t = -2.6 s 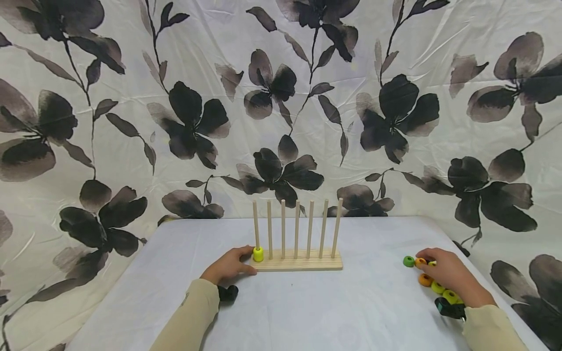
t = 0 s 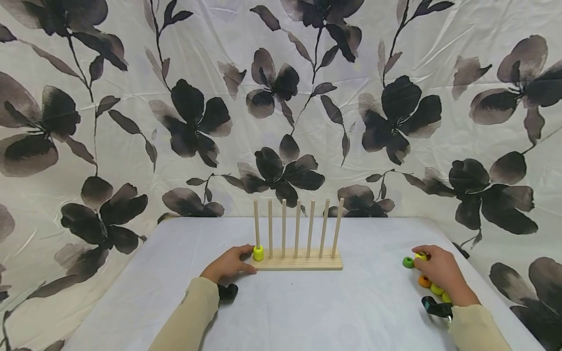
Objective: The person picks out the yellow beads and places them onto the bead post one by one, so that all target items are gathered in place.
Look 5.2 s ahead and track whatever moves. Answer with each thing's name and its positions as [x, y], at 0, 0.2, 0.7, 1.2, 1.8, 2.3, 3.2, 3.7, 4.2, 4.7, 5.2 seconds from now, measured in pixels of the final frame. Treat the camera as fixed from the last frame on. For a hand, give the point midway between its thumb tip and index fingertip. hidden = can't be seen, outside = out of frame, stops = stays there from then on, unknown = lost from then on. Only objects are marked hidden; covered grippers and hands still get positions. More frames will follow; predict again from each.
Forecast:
yellow bead: [421, 256] [415, 256] [403, 253] [391, 251] [379, 250] [369, 248] [355, 233] [349, 224] [342, 220] [332, 217] [321, 214]
right hand: [405, 256] [401, 254] [388, 253] [378, 251] [365, 248] [354, 248] [342, 234] [337, 225] [329, 220] [320, 217] [310, 215]

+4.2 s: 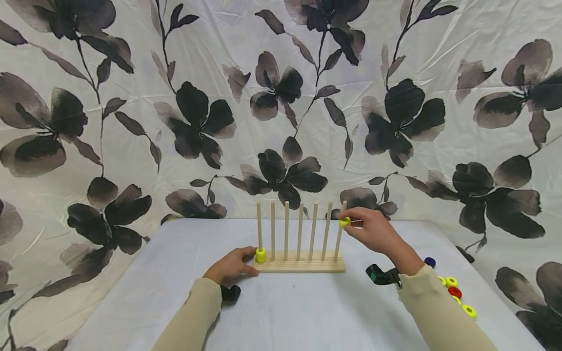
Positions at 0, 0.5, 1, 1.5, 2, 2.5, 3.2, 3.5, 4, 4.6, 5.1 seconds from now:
yellow bead: [345, 222] [335, 219] [324, 216] [312, 213] [300, 211] [293, 210] [278, 211] [272, 207] [265, 202] [260, 198] [258, 198]
right hand: [332, 222] [323, 219] [313, 217] [300, 214] [289, 212] [284, 211] [269, 212] [262, 209] [255, 203] [251, 199] [249, 200]

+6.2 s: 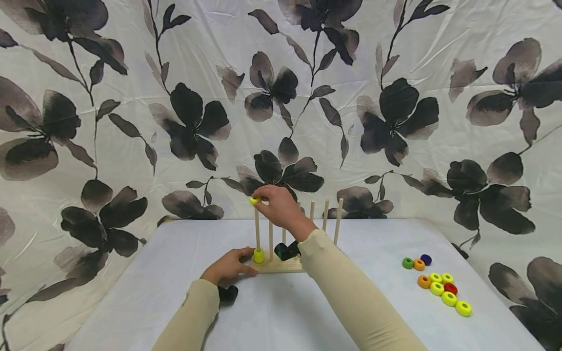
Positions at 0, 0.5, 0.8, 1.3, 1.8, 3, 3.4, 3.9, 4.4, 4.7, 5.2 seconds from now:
yellow bead: [255, 200] [258, 247] stops
right hand: [246, 201] [247, 202] [247, 204] [254, 205] [265, 208] [303, 222] [314, 228] [329, 235] [344, 240] [352, 243] [363, 244]

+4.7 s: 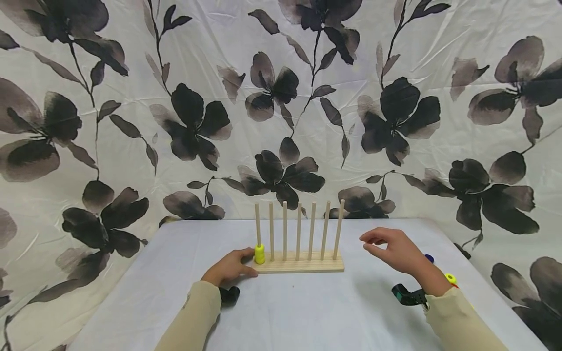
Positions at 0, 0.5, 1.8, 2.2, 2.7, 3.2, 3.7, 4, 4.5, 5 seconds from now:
yellow bead: [437, 278] [437, 278] [437, 278] [437, 278] [437, 278] [437, 278] [434, 277] [433, 276] [431, 272] [431, 266]
right hand: [353, 243] [364, 244] [405, 263] [414, 267] [421, 271] [422, 273] [420, 273] [419, 272] [419, 270] [415, 263]

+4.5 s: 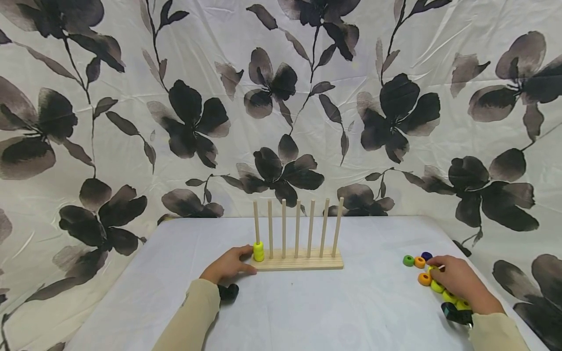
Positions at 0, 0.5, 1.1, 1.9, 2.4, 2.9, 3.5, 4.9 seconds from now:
yellow bead: [430, 270] [429, 264] [412, 263] [386, 260] [373, 259] [360, 255] [344, 246] [309, 219]
right hand: [418, 267] [413, 261] [397, 262] [370, 260] [359, 259] [346, 256] [330, 246] [297, 221]

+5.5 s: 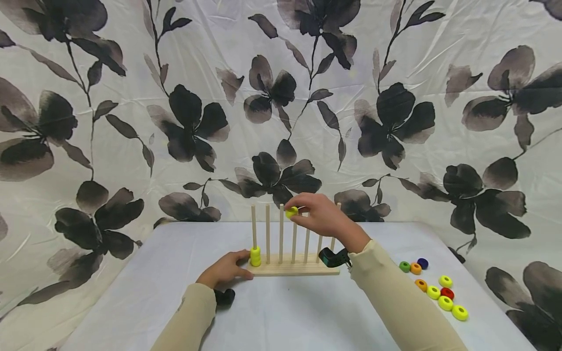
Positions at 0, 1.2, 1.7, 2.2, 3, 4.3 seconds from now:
yellow bead: [292, 212] [263, 198] [256, 199] [254, 201] [252, 203] [255, 245]
right hand: [279, 214] [251, 200] [245, 201] [243, 203] [242, 205] [261, 204]

